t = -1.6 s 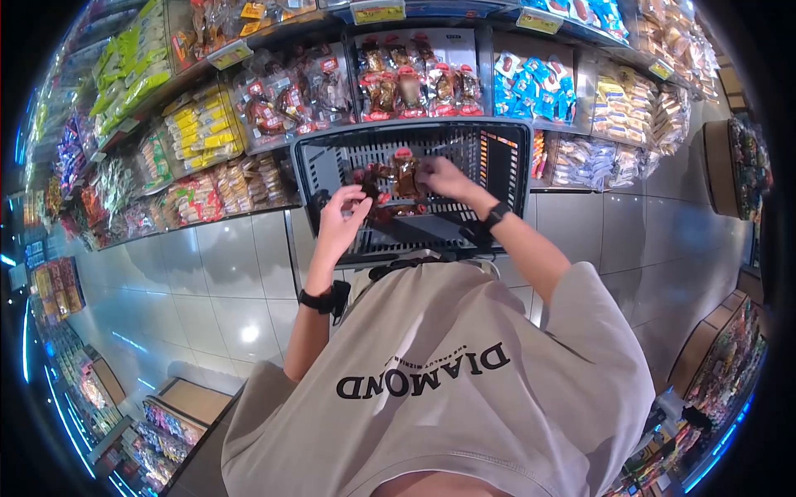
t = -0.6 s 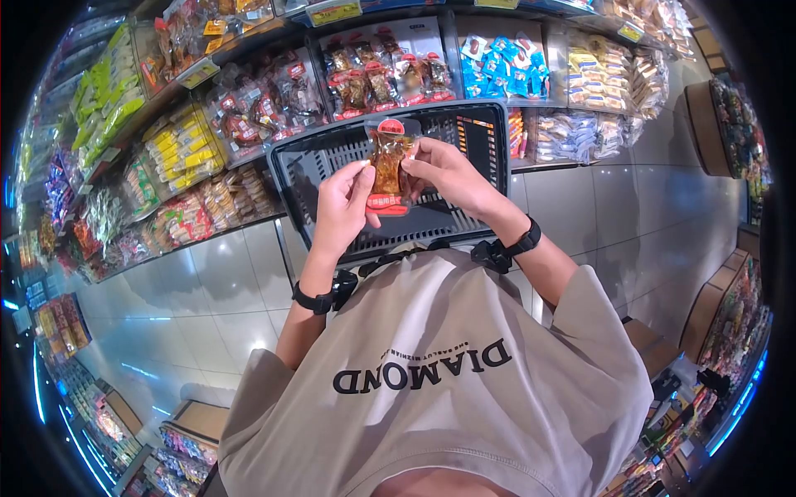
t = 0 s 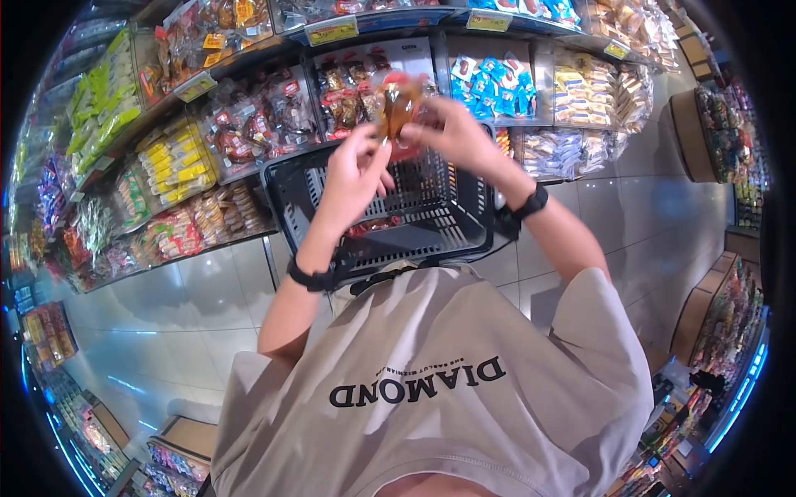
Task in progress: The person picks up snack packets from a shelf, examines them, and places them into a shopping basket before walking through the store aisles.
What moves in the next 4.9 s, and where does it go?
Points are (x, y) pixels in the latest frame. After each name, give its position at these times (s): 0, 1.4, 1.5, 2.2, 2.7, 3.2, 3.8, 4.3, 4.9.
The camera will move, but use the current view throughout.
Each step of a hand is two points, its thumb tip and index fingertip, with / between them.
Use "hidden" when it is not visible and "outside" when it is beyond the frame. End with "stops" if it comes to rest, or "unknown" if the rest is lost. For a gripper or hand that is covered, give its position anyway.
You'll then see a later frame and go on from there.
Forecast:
red and brown snack packet: (399, 114) hidden hidden hidden hidden hidden hidden hidden (411, 60)
left hand: (387, 147)/(380, 131) (413, 113)/(406, 102) (412, 114)/(405, 103) (411, 110)/(397, 103) (408, 110)/(395, 107) (412, 112)/(399, 106) (409, 110)/(395, 105) (408, 109)/(394, 104) (289, 207)/(294, 204)
right hand: (408, 128)/(406, 104) (410, 57)/(415, 46) (412, 58)/(415, 50) (417, 57)/(422, 56) (423, 60)/(424, 59) (419, 60)/(427, 65) (420, 60)/(419, 58) (418, 55)/(417, 51) (389, 213)/(390, 194)

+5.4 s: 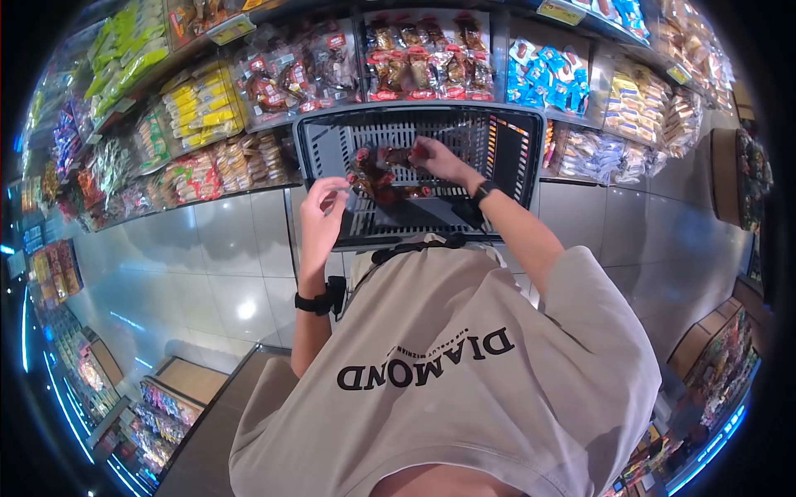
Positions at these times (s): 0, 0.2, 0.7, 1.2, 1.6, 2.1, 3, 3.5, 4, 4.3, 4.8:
red and brown snack packet: (399, 157) (411, 181) (408, 196) (401, 212) (462, 52) (416, 58) (420, 74) stops
red and brown snack packet: (412, 191) (412, 191) (412, 191) (412, 191) (412, 191) (412, 191) (412, 191) (407, 182) (428, 188) (425, 178) (398, 155)
left hand: (343, 191)/(344, 183) (373, 179)/(374, 175) (376, 172)/(375, 180) (396, 176)/(391, 182) (360, 155)/(373, 155) (354, 172)/(364, 170) (339, 192)/(346, 189) (350, 194)/(354, 190) (326, 172)/(304, 157) (322, 171)/(309, 159) (386, 155)/(390, 150)
right hand: (411, 160)/(414, 156) (434, 171)/(436, 172) (445, 181)/(432, 197) (414, 221)/(412, 209) (461, 57)/(463, 63) (401, 68)/(408, 72) (406, 193)/(406, 180) (416, 187)/(419, 185) (438, 202)/(437, 198) (440, 192)/(432, 186) (416, 173)/(406, 162)

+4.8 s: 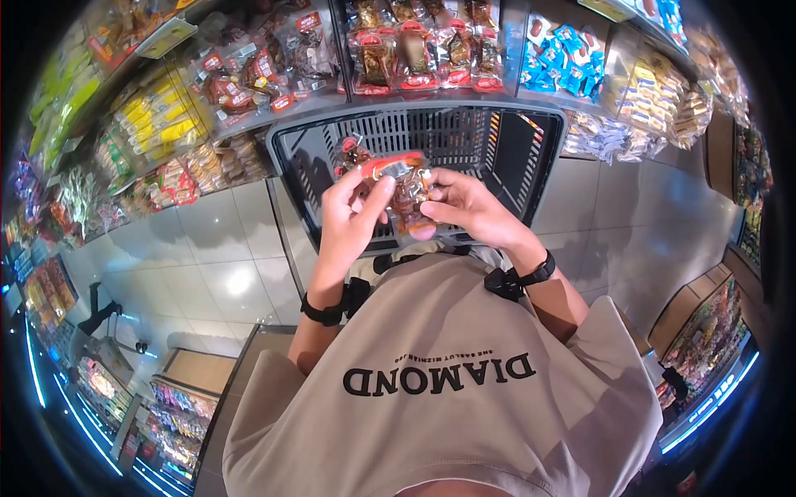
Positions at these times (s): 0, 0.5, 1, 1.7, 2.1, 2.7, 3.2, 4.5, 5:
red and brown snack packet: (404, 191) (425, 239) (430, 44) (408, 63) (408, 63) (414, 53) stops
red and brown snack packet: hidden hidden (361, 176) (361, 176) (361, 176) (361, 176) (361, 176) (419, 195) (465, 36)
left hand: (387, 184)/(391, 173) (398, 255)/(407, 256) (327, 221)/(333, 214) (322, 213)/(323, 202) (329, 207)/(330, 198) (336, 203)/(341, 195) (330, 209)/(329, 205) (413, 219)/(407, 187) (388, 209)/(385, 193)
right hand: (424, 206)/(411, 188) (424, 215)/(405, 208) (430, 41)/(437, 36) (409, 61)/(435, 49) (391, 166)/(393, 160) (427, 49)/(432, 46) (401, 128)/(408, 120) (421, 216)/(422, 193) (463, 51)/(467, 39)

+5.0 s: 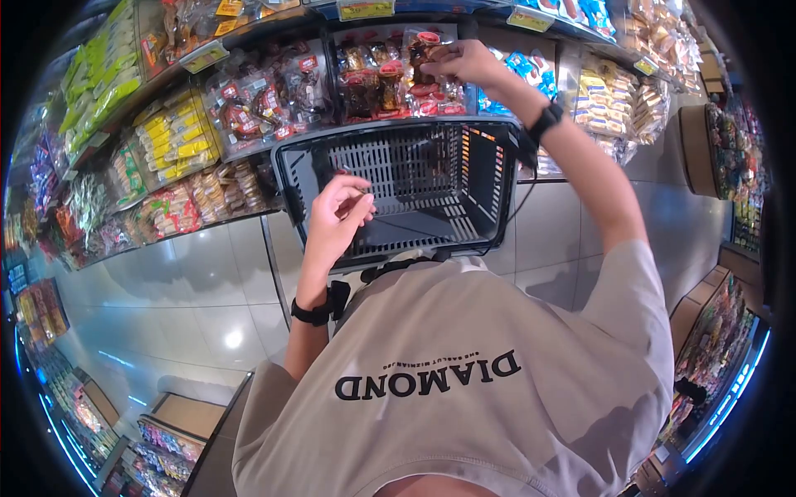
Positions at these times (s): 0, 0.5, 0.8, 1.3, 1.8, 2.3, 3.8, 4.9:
red and brown snack packet: (424, 65) (418, 86) stops
red and brown snack packet: hidden hidden hidden hidden (347, 215) (420, 210) (455, 78) (454, 88)
left hand: (369, 198)/(367, 186) (352, 212)/(351, 205) (346, 203)/(339, 192) (367, 205)/(339, 186) (361, 212)/(358, 204) (424, 229)/(423, 192) (366, 193)/(370, 182) (362, 194)/(339, 177)
right hand: (422, 74)/(426, 68) (417, 94)/(424, 92) (432, 76)/(439, 65) (438, 210)/(436, 200) (441, 210)/(439, 204) (450, 196)/(442, 200) (458, 66)/(459, 62) (482, 213)/(481, 202)

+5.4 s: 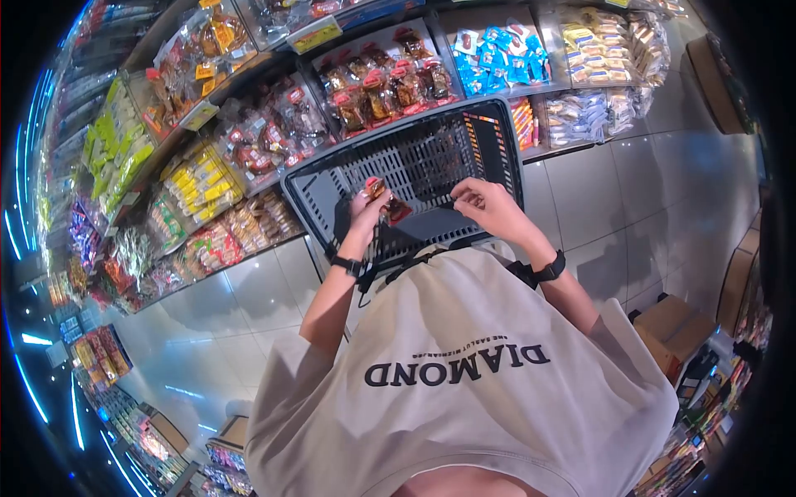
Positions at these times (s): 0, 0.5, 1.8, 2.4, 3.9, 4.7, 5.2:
dark plastic shopping basket: (405, 184) (405, 184) (405, 184) (405, 184) (325, 342) (270, 336) (233, 330)
red and brown snack packet: (384, 199) (398, 223) (402, 48) (387, 51) hidden hidden hidden
left hand: (387, 192)/(384, 188) (374, 200)/(395, 193) (317, 226)/(326, 218) (319, 238)/(293, 230) (282, 372)/(278, 367) (240, 371)/(242, 371) (210, 356)/(214, 356)
right hand: (460, 205)/(458, 197) (452, 206)/(449, 206) (402, 59)/(415, 54) (441, 54)/(448, 45) (391, 306)/(403, 285) (311, 284)/(316, 266) (262, 288)/(272, 276)

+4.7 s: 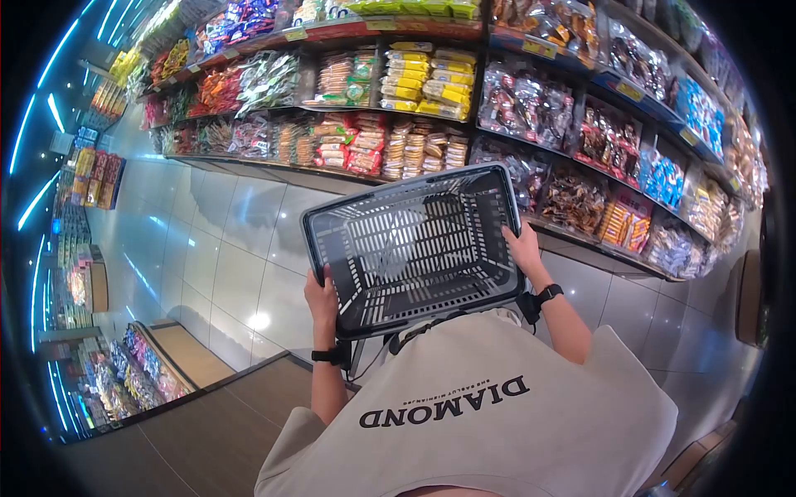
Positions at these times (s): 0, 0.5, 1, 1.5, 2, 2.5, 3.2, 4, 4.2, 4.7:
dark plastic shopping basket: (414, 251) (362, 220) (296, 202) (261, 185) (251, 176) (240, 220) (224, 219) (197, 216) (187, 209) (176, 202)
left hand: (327, 267)/(324, 269) (287, 229)/(288, 233) (240, 216)/(243, 220) (210, 214)/(213, 215) (202, 201)/(205, 203) (197, 231)/(196, 231) (189, 232)/(188, 235) (170, 244)/(171, 248) (160, 239)/(162, 243) (154, 230)/(156, 234)
right hand: (504, 229)/(511, 219) (452, 200)/(463, 199) (371, 178)/(389, 180) (315, 150)/(330, 150) (297, 144)/(309, 144) (281, 197)/(294, 200) (263, 194)/(277, 197) (220, 181)/(231, 181) (208, 176)/(218, 175) (195, 171)/(204, 169)

